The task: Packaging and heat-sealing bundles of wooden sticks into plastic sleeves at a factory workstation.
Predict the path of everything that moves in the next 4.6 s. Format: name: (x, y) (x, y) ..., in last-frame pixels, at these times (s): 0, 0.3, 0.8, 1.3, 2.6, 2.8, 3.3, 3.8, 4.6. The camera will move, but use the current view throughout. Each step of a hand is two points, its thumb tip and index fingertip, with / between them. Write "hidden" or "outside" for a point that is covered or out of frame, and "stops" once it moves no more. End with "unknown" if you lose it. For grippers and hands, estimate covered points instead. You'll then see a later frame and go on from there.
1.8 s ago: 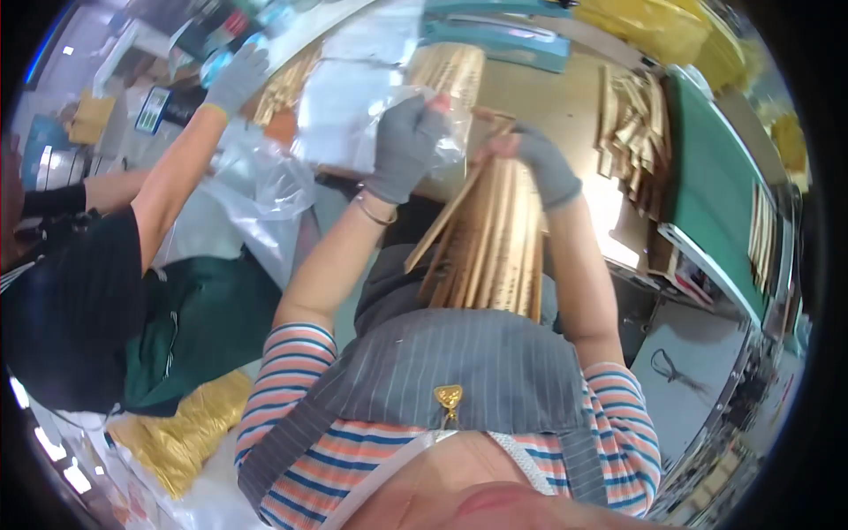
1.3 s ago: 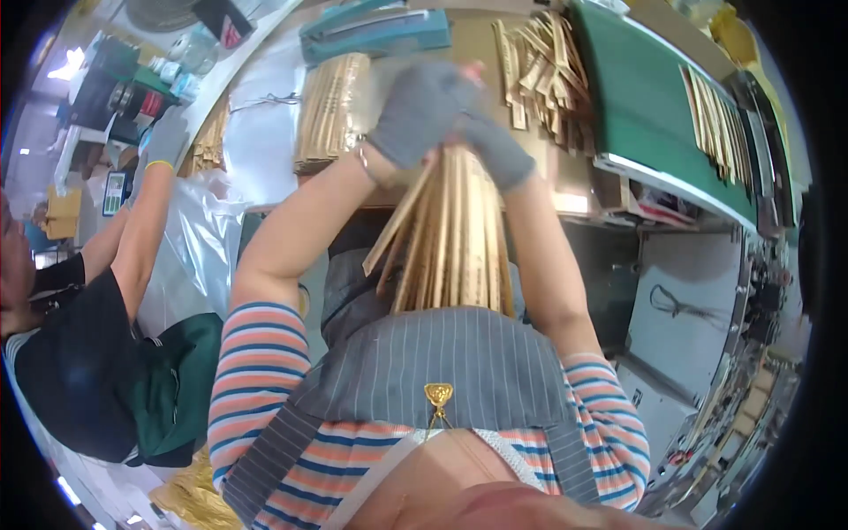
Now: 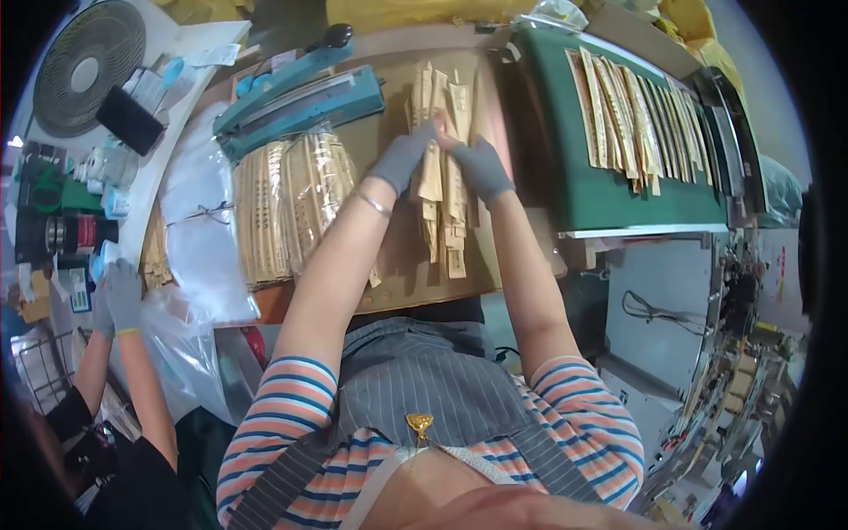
bundle of paper-wrapped wooden sticks: (441, 166) (440, 106) (440, 169) (408, 330) (420, 357) (416, 331) (471, 224) (456, 217) (311, 249)
clear plastic sleeve: hidden hidden hidden hidden (397, 270) (410, 308) (471, 216) (456, 206) (319, 236)
left hand: (440, 116)/(443, 137) (440, 186)/(421, 130) (444, 228)/(433, 136) (408, 325)/(433, 281) (423, 336)/(386, 325) (405, 380)/(381, 380) (398, 157)/(395, 161) (387, 158)/(370, 148) (330, 200)/(315, 131)
right hand: (443, 136)/(449, 137) (442, 159)/(445, 107) (445, 227)/(483, 92) (388, 271)/(353, 204) (421, 247)/(387, 237) (456, 337)/(432, 308) (584, 177)/(571, 169) (542, 135)/(535, 125) (346, 87)/(364, 94)

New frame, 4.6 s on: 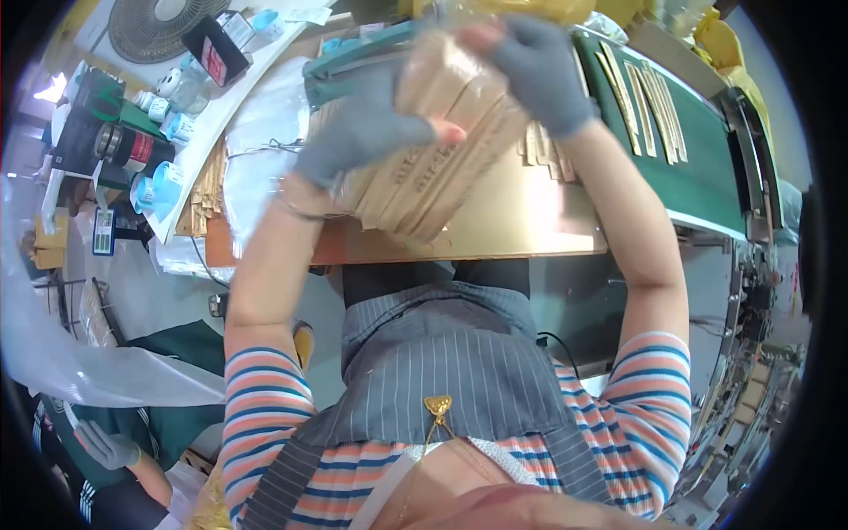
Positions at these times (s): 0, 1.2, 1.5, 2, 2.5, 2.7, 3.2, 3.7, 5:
bundle of paper-wrapped wooden sticks: (431, 146) (352, 139) (326, 151) stops
bundle of paper-wrapped wooden sticks: (550, 148) (550, 148) (533, 98) (530, 109) (576, 83) (571, 109) (426, 300) (346, 330) (556, 315)
clear plastic sleeve: hidden hidden hidden hidden hidden hidden hidden (236, 213) (526, 200)
left hand: (467, 99)/(457, 53) (335, 103)/(337, 106) (476, 102)/(454, 87) (518, 84)/(503, 98) (535, 136)/(523, 76) (535, 161)/(533, 100) (419, 234)/(422, 220) (184, 216)/(197, 198) (508, 129)/(492, 131)
right hand: (475, 37)/(479, 50) (474, 30)/(496, 38) (540, 74)/(575, 68) (521, 95)/(533, 110) (546, 130)/(548, 76) (534, 150)/(556, 76) (477, 182)/(460, 193) (420, 186)/(388, 174) (579, 172)/(587, 167)

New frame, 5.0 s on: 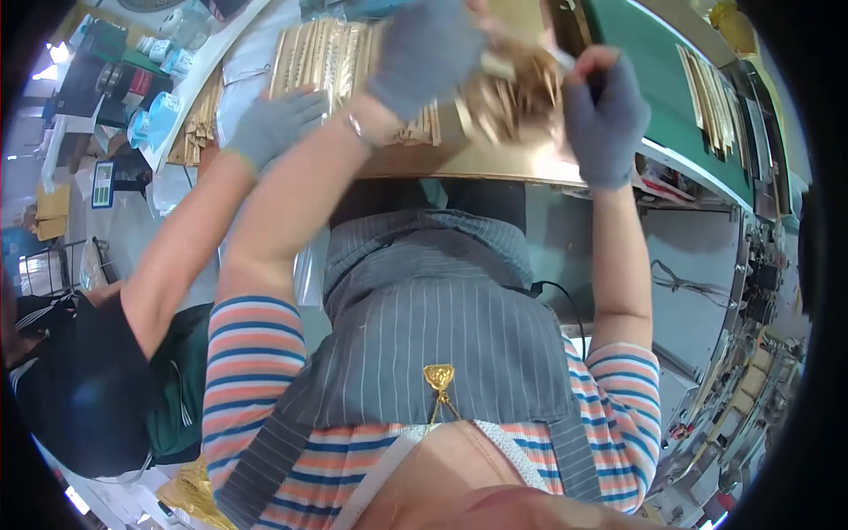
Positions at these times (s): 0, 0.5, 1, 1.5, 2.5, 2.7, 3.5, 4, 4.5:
bundle of paper-wrapped wooden sticks: (413, 122) (413, 122) (413, 122) (413, 122) (401, 52) (411, 5) (421, 45) (411, 54) (411, 55)
bundle of paper-wrapped wooden sticks: (510, 95) (539, 27) (455, 56) (391, 60) (326, 100) stops
clear plastic sleeve: (510, 99) (537, 34) (456, 55) (390, 56) hidden hidden hidden hidden hidden
left hand: (487, 28)/(472, 33) outside (465, 27)/(456, 13) (382, 18)/(377, 25) (405, 86)/(383, 52) (368, 12)/(365, 10) outside/(371, 7) outside (405, 21)/(402, 26)
right hand: (565, 73)/(574, 68) outside outside outside (426, 74)/(424, 62) outside outside outside/(440, 13) outside

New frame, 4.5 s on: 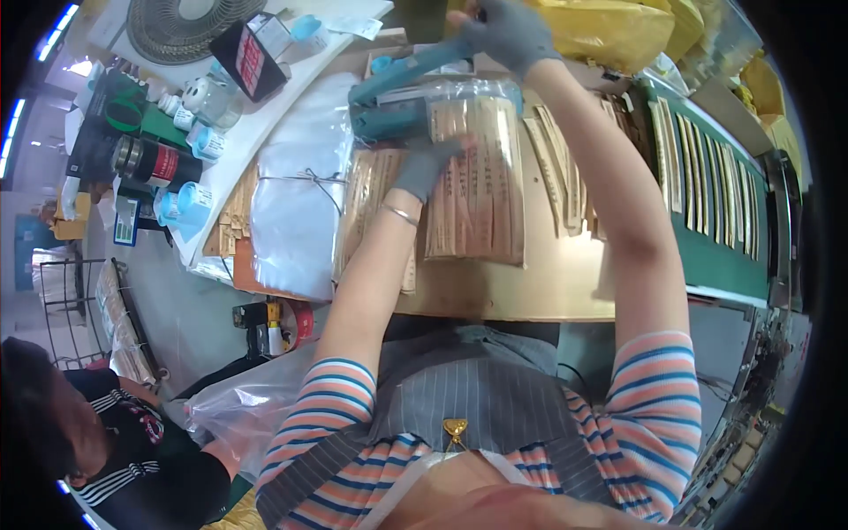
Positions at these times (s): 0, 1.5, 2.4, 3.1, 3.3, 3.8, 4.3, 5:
bundle of paper-wrapped wooden sticks: (477, 179) (457, 183) stops
bundle of paper-wrapped wooden sticks: (563, 166) (595, 172) (545, 183) (599, 206) (582, 228) (489, 339) (455, 347) (498, 335)
teal heat sealer lever: (413, 69) (437, 72) stops
clear plastic sleeve: hidden hidden hidden hidden hidden (298, 236) (379, 251) (507, 293)
left hand: (476, 139)/(468, 134) (568, 143)/(521, 132) (562, 153)/(530, 160) (588, 251)/(589, 161) (574, 283)/(590, 215) (346, 259)/(342, 255) (376, 251)/(387, 248) (486, 357)/(460, 353)
right hand: (478, 11)/(492, 16) (652, 158)/(671, 155) (560, 157)/(562, 169) (598, 248)/(624, 161) (566, 263)/(604, 182) (505, 247)/(486, 254) (436, 257)/(412, 240) (525, 330)/(494, 298)

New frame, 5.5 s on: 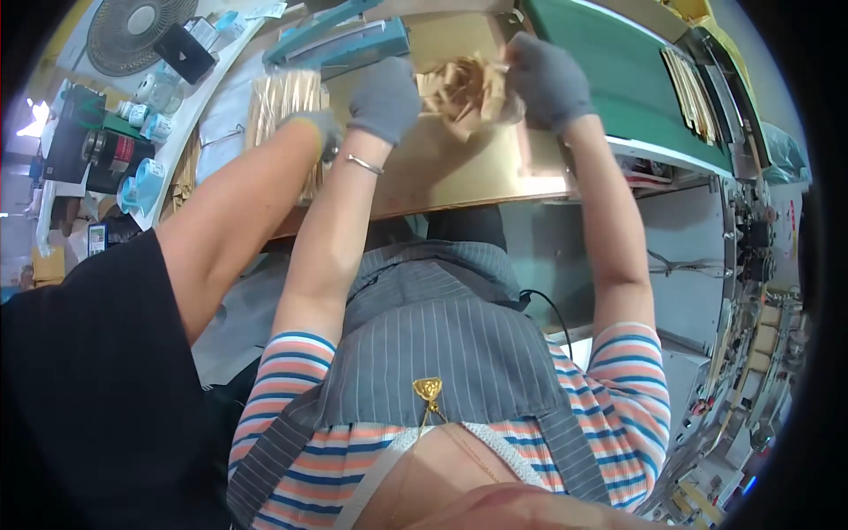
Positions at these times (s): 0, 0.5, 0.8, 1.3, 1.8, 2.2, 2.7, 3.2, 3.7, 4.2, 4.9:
bundle of paper-wrapped wooden sticks: (464, 93) (482, 83) (435, 95) (376, 117) (358, 107) (355, 104) (336, 119) (327, 135) stops
bundle of paper-wrapped wooden sticks: hidden hidden hidden hidden hidden hidden (491, 65) (491, 65) (491, 65) (495, 68) (476, 76)
teal heat sealer lever: (318, 29) (318, 29) (318, 29) (328, 26) (325, 47) (324, 41) (321, 28) stops
clear plastic sleeve: (464, 98) (482, 81) (435, 95) (376, 111) (360, 107) (356, 104) (337, 118) hidden hidden hidden hidden
clear plastic sleeve: hidden hidden hidden hidden hidden hidden hidden (240, 196) (390, 127) (329, 69) (361, 81)
left hand: (417, 77)/(409, 74) (418, 33)/(423, 39) (427, 27)/(431, 30) (372, 92)/(369, 92) (347, 85)/(349, 87) (343, 82)/(345, 81) (347, 161)/(339, 153) (228, 208)/(228, 205) (346, 134)/(357, 132) (387, 71)/(383, 64) (417, 92)/(402, 79)
right hand: (519, 59)/(516, 54) (538, 38)/(533, 34) (458, 58)/(471, 47) outside (379, 10)/(388, 11) (375, 9)/(386, 6) (368, 159)/(380, 135) (419, 172)/(422, 152) (423, 120)/(437, 121) (474, 68)/(506, 54) (500, 40)/(520, 28)

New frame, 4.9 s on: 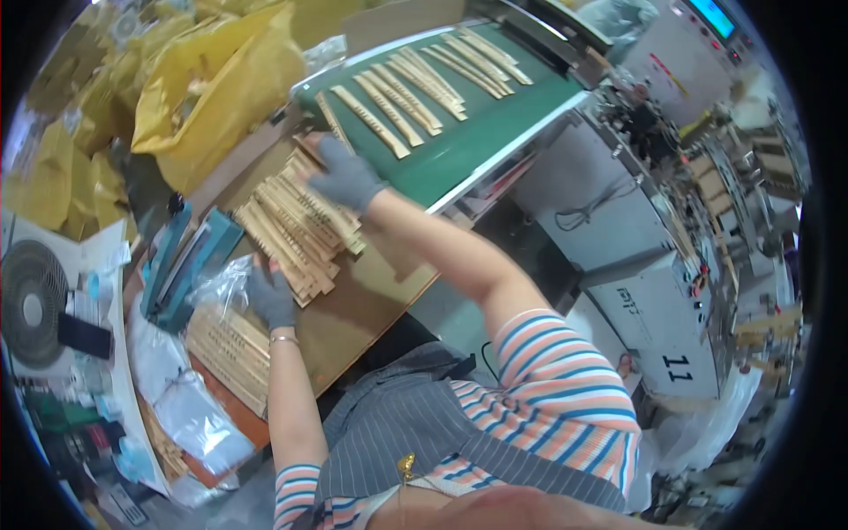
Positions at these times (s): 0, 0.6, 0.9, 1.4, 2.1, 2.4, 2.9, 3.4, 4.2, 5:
bundle of paper-wrapped wooden sticks: (302, 228) (297, 225) (298, 225) (296, 232) (253, 296) (239, 291) (268, 336) (336, 410) (303, 319) (221, 266)
clear plastic sleeve: (223, 285) (226, 295) (230, 291) (244, 289) (201, 288) (191, 278) (208, 305) (245, 309) (310, 315) (230, 254)
left hand: (271, 263)/(253, 257) (286, 273)/(263, 265) (288, 271)/(264, 262) (265, 222)/(265, 229) (294, 324)/(233, 268) (277, 309)/(236, 264) (303, 337)/(254, 296) (274, 358)/(281, 327) (257, 312)/(270, 312) (189, 270)/(190, 274)
right hand: (300, 175)/(311, 143) (458, 76)/(491, 56) (387, 121)/(384, 100) (273, 215)/(297, 183) (283, 321)/(240, 227) (268, 316)/(224, 234) (291, 371)/(245, 284) (282, 340)/(267, 344) (287, 264)/(280, 271) (233, 186)/(241, 189)

